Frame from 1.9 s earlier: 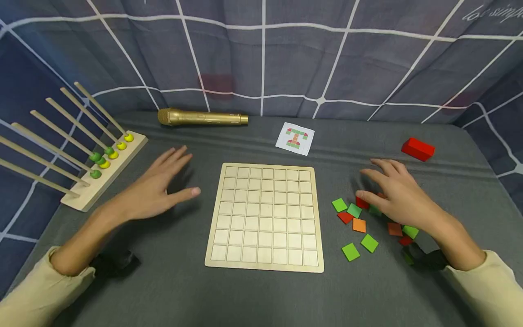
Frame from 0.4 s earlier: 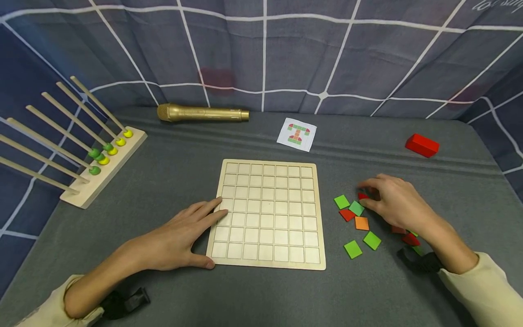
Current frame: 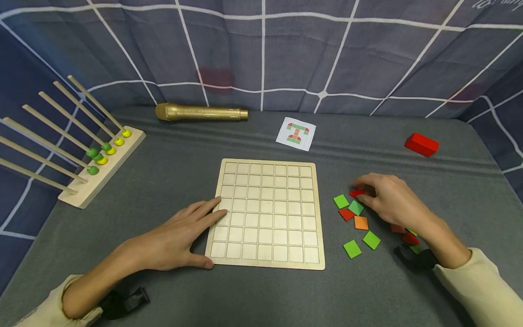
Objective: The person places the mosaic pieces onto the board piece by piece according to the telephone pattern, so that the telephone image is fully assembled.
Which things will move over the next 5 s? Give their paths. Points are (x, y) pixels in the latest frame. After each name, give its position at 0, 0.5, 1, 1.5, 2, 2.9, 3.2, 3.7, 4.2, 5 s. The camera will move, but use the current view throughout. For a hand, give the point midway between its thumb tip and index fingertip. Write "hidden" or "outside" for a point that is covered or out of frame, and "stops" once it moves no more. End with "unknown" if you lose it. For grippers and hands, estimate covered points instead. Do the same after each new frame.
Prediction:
red quarter-circle tile: (357, 193) (355, 191) (335, 183) (260, 177) (241, 176) stops
right hand: (356, 193) (356, 194) (335, 186) (260, 179) (241, 180) (246, 175) (274, 173) (354, 191) (379, 199) (374, 206)

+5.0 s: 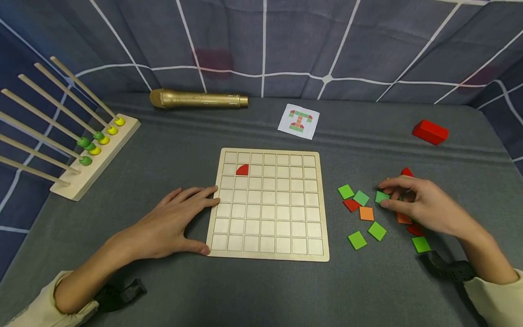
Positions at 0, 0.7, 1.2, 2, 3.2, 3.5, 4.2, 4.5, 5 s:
lime green square tile: (346, 192) (345, 191) (343, 189) (341, 189) (247, 181) (240, 181) stops
right hand: (381, 198) (340, 192) (341, 190) (340, 193) (243, 179) (237, 178) (242, 182) (245, 178) (265, 184)

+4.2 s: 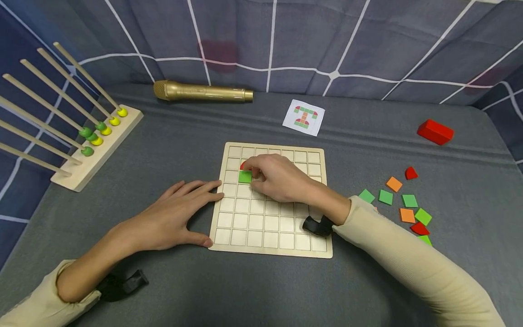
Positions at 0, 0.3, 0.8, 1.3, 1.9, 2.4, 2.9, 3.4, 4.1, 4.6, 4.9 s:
right hand: (246, 177) (250, 174) (270, 180) (252, 187) (253, 186) (302, 188) (360, 192) (364, 197) stops

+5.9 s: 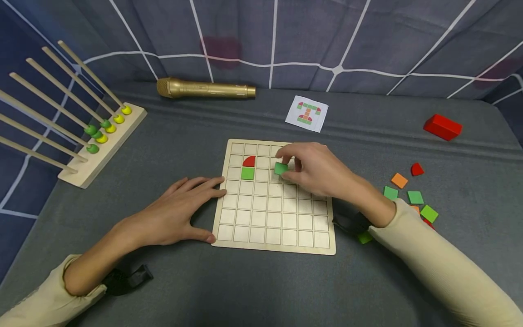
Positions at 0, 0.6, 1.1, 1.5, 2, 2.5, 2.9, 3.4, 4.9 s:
mint green square tile: (280, 168) (263, 160) stops
mint green square tile: (391, 193) (391, 193) (391, 193) (391, 193) (391, 193) (391, 193) (391, 193) (387, 192) (278, 161)
right hand: (278, 166) (260, 158) (260, 160) (265, 159) (318, 171) (394, 192) (395, 196) (390, 197) (276, 159)

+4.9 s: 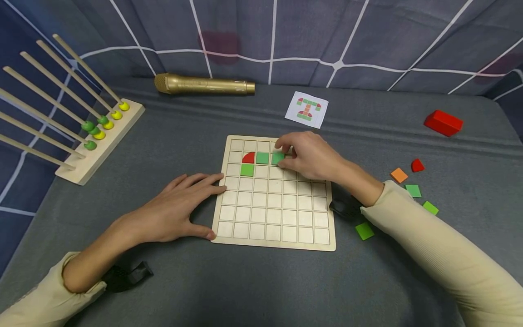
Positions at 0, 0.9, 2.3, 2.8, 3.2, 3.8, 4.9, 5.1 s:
mint green square tile: (413, 191) (413, 191) (413, 191) (413, 191) (413, 191) (414, 190) (367, 165) (340, 161)
right hand: (276, 156) (276, 159) (286, 160) (381, 179) (421, 191) (420, 193) (373, 171) (344, 166)

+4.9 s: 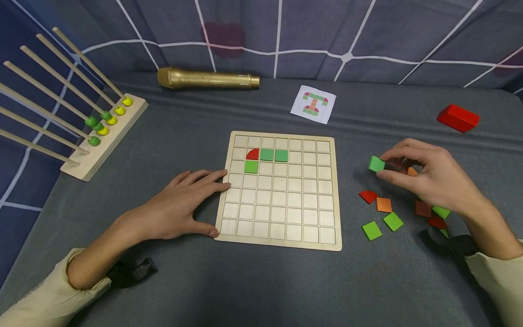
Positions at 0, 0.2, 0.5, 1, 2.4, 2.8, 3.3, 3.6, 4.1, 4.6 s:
mint green square tile: (376, 164) (347, 160) (312, 155) (295, 156) stops
right hand: (382, 170) (351, 164) (315, 157) (296, 157) (367, 172) (368, 197) (359, 196) stops

